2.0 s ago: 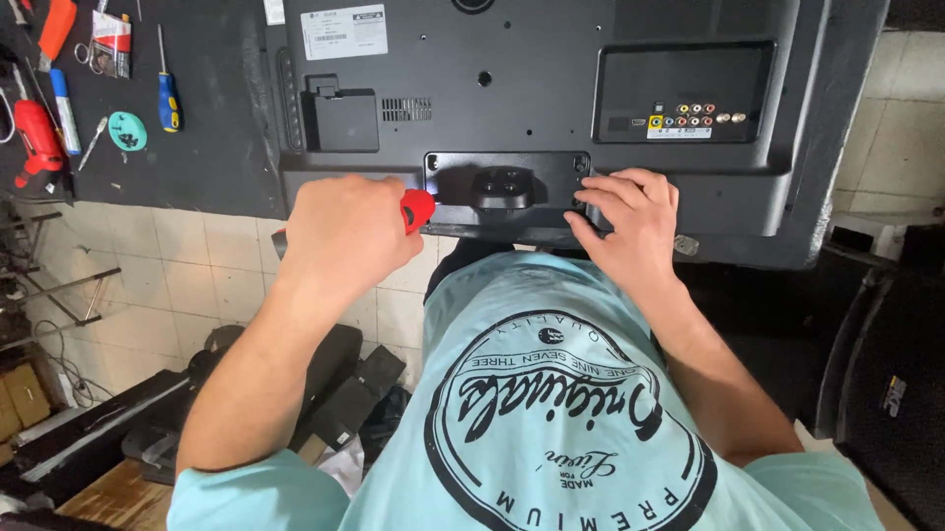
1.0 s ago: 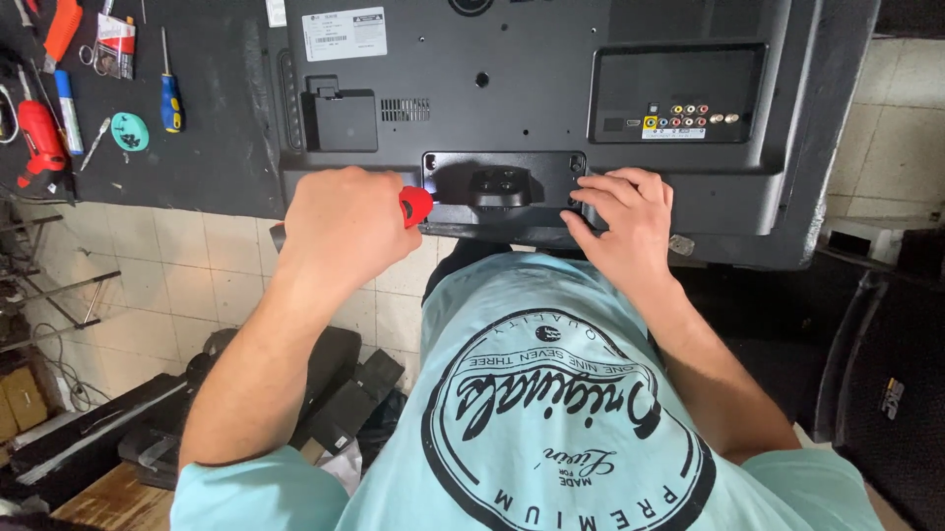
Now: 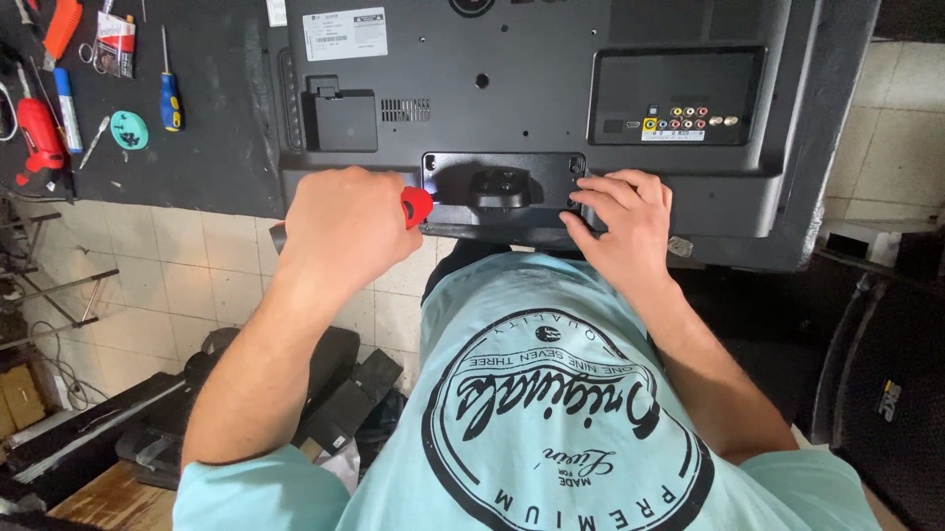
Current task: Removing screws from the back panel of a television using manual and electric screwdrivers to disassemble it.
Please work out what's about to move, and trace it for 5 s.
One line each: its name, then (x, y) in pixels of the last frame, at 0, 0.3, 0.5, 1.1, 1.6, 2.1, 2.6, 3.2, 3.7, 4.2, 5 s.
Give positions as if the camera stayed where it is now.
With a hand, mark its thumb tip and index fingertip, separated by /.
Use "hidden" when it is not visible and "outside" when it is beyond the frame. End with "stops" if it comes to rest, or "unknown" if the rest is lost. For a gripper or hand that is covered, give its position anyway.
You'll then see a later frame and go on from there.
red cordless electric screwdriver: (413, 208) (413, 207) (414, 208) (390, 210) (394, 179) (395, 177) stops
left hand: (404, 230)/(382, 217) (404, 229)/(382, 218) (404, 232)/(383, 219) (384, 236)/(360, 226) (387, 211)/(368, 196) (390, 205)/(369, 194) stops

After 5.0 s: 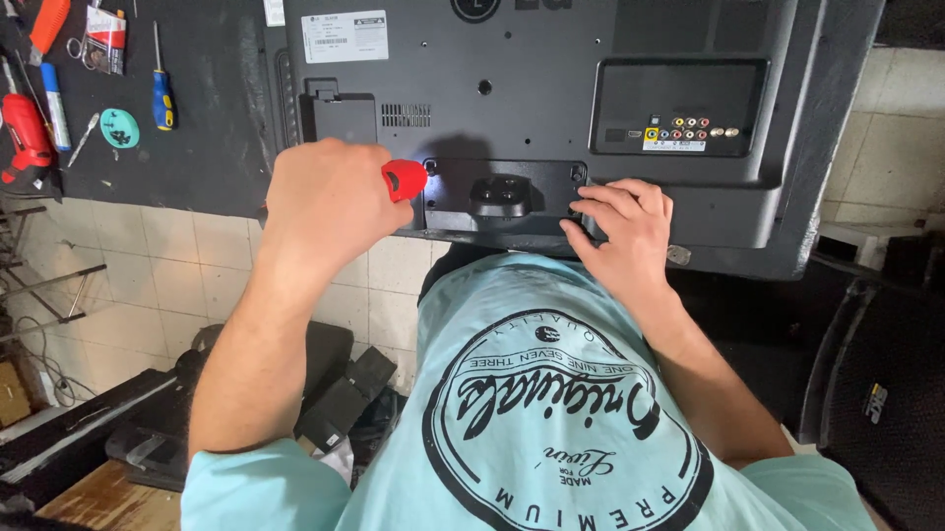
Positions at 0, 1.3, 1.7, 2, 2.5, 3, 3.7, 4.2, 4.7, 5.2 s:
red cordless electric screwdriver: (402, 180) (400, 181) (397, 179) (384, 187) (369, 231) (410, 222) (410, 214) (406, 216) (353, 216) (197, 143)
left hand: (395, 209)/(371, 199) (393, 209)/(368, 199) (389, 210)/(369, 198) (376, 219)/(358, 205) (374, 254)/(357, 237) (402, 241)/(384, 239) (405, 238)/(379, 231) (400, 240)/(375, 232) (356, 238)/(336, 218) (232, 156)/(177, 137)
right hand: (565, 220)/(573, 206) (552, 228)/(567, 187) (501, 230)/(500, 187) (496, 215)/(490, 184) (495, 214)/(489, 188) (495, 215)/(491, 187) (494, 213)/(488, 190) (496, 212)/(491, 191) (497, 210)/(489, 186) (492, 225)/(501, 189)

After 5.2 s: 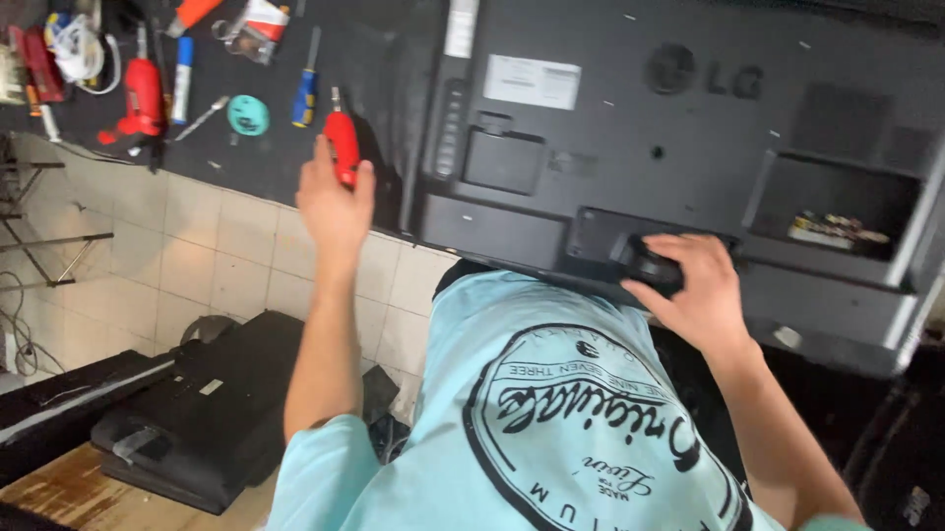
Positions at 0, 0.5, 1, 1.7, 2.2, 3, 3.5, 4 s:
blue and yellow manual screwdriver: (306, 94) (309, 90) (445, 162) (566, 201) (608, 228) (768, 221) (756, 225) (771, 260)
left hand: (368, 165)/(324, 139) (311, 101)/(289, 90) (456, 170)/(434, 135) (582, 210)/(568, 185) (628, 239)/(609, 208) (775, 244)/(777, 210) (763, 249)/(770, 212) (775, 282)/(783, 248)
right hand: (629, 278)/(652, 247) (624, 269)/(675, 246) (614, 267)/(666, 243) (652, 283)/(701, 236) (631, 246)/(645, 223) (821, 275)/(816, 255) (772, 285)/(776, 279) (769, 268)/(769, 260)

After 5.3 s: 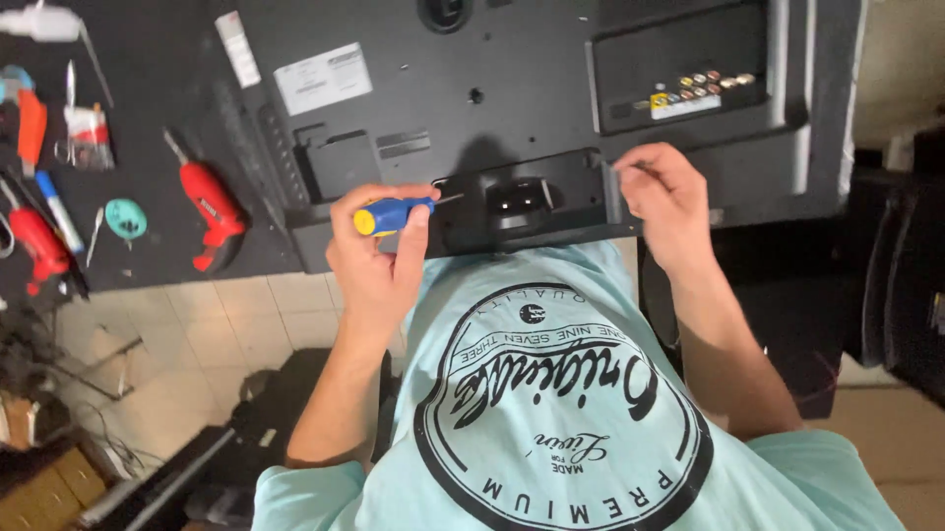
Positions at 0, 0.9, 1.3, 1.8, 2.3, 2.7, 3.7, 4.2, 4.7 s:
blue and yellow manual screwdriver: (393, 215) (380, 271) (249, 342) (103, 345) (90, 327) (181, 214) (165, 224) stops
black TV stand bracket: (518, 202) (518, 202) (518, 202) (518, 202) (518, 202) (518, 202) (512, 250) (462, 298) (106, 113)
left hand: (431, 209)/(400, 197) (416, 260)/(387, 250) (294, 319)/(254, 318) (136, 327)/(119, 323) (109, 312)/(108, 303) (199, 230)/(183, 215) (510, 269)/(495, 235) (492, 314)/(438, 255) (189, 128)/(126, 132)
right hand: (629, 170)/(621, 161) (557, 224)/(557, 197) (372, 241)/(365, 241) (145, 228)/(160, 228) (63, 192)/(45, 190) (298, 162)/(298, 140) (518, 271)/(513, 235) (483, 299)/(467, 287) (489, 198)/(487, 157)

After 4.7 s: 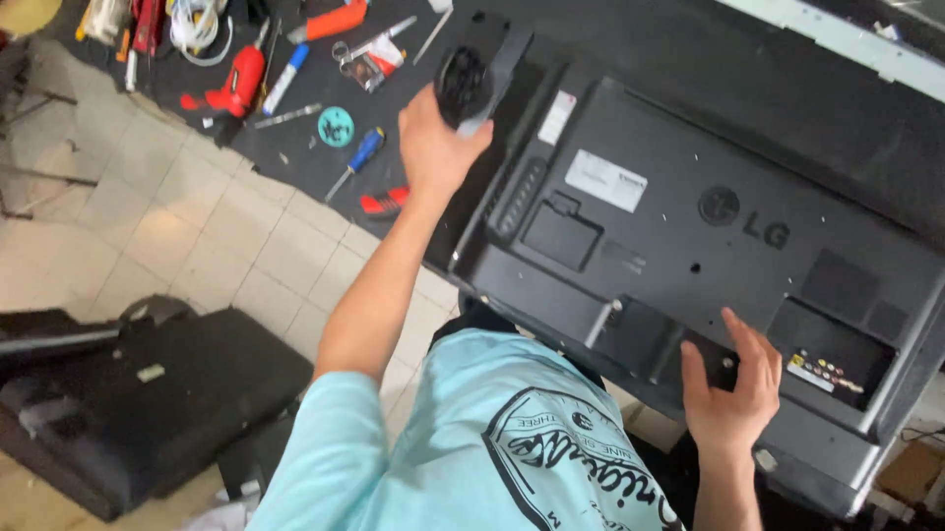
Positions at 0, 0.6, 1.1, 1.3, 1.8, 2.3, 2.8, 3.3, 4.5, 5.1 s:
red cordless electric screwdriver: (390, 201) (390, 201) (410, 177) (508, 302) (585, 374) (608, 346) (613, 327) (626, 314) (630, 318) (624, 328)
black TV stand bracket: (470, 83) (491, 10) hidden hidden hidden hidden hidden hidden hidden hidden
left hand: (489, 129)/(446, 96) (472, 102)/(443, 82) (426, 206)/(407, 189) (511, 322)/(493, 299) (611, 398)/(584, 366) (636, 364)/(600, 346) (628, 343)/(599, 328) (635, 330)/(604, 325) (638, 335)/(606, 331) (642, 357)/(608, 334)
right hand: (691, 343)/(729, 320) (618, 344)/(646, 327) (612, 352)/(616, 333) (636, 368)/(612, 364) (589, 335)/(568, 339) (588, 364)/(575, 358) (619, 337)/(620, 318) (617, 334)/(614, 309) (617, 338)/(616, 312) (622, 342)/(622, 313)

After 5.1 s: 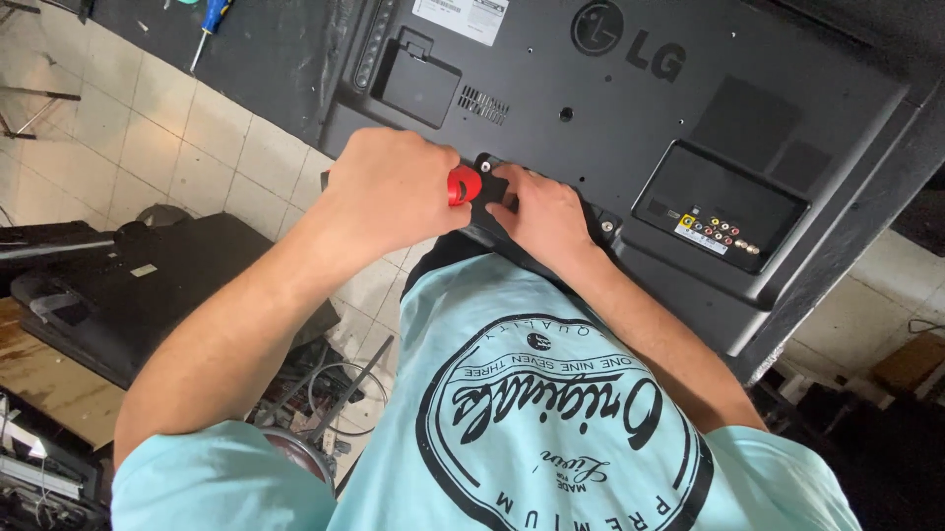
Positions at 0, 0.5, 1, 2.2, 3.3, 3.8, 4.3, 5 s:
red cordless electric screwdriver: (462, 186) (457, 188) (460, 185) (456, 185) (447, 187) (444, 179) (455, 191) (450, 191)
left hand: (463, 214)/(431, 191) (463, 216)/(431, 195) (463, 212)/(434, 192) (461, 214)/(432, 188) (444, 214)/(422, 182) (434, 203)/(425, 171) (447, 220)/(431, 188) (447, 214)/(426, 191)
right hand: (496, 211)/(498, 178) (499, 214)/(499, 180) (495, 212)/(497, 179) (494, 212)/(494, 178) (483, 201)/(492, 170) (486, 194)/(494, 168) (486, 206)/(491, 174) (500, 212)/(504, 181)

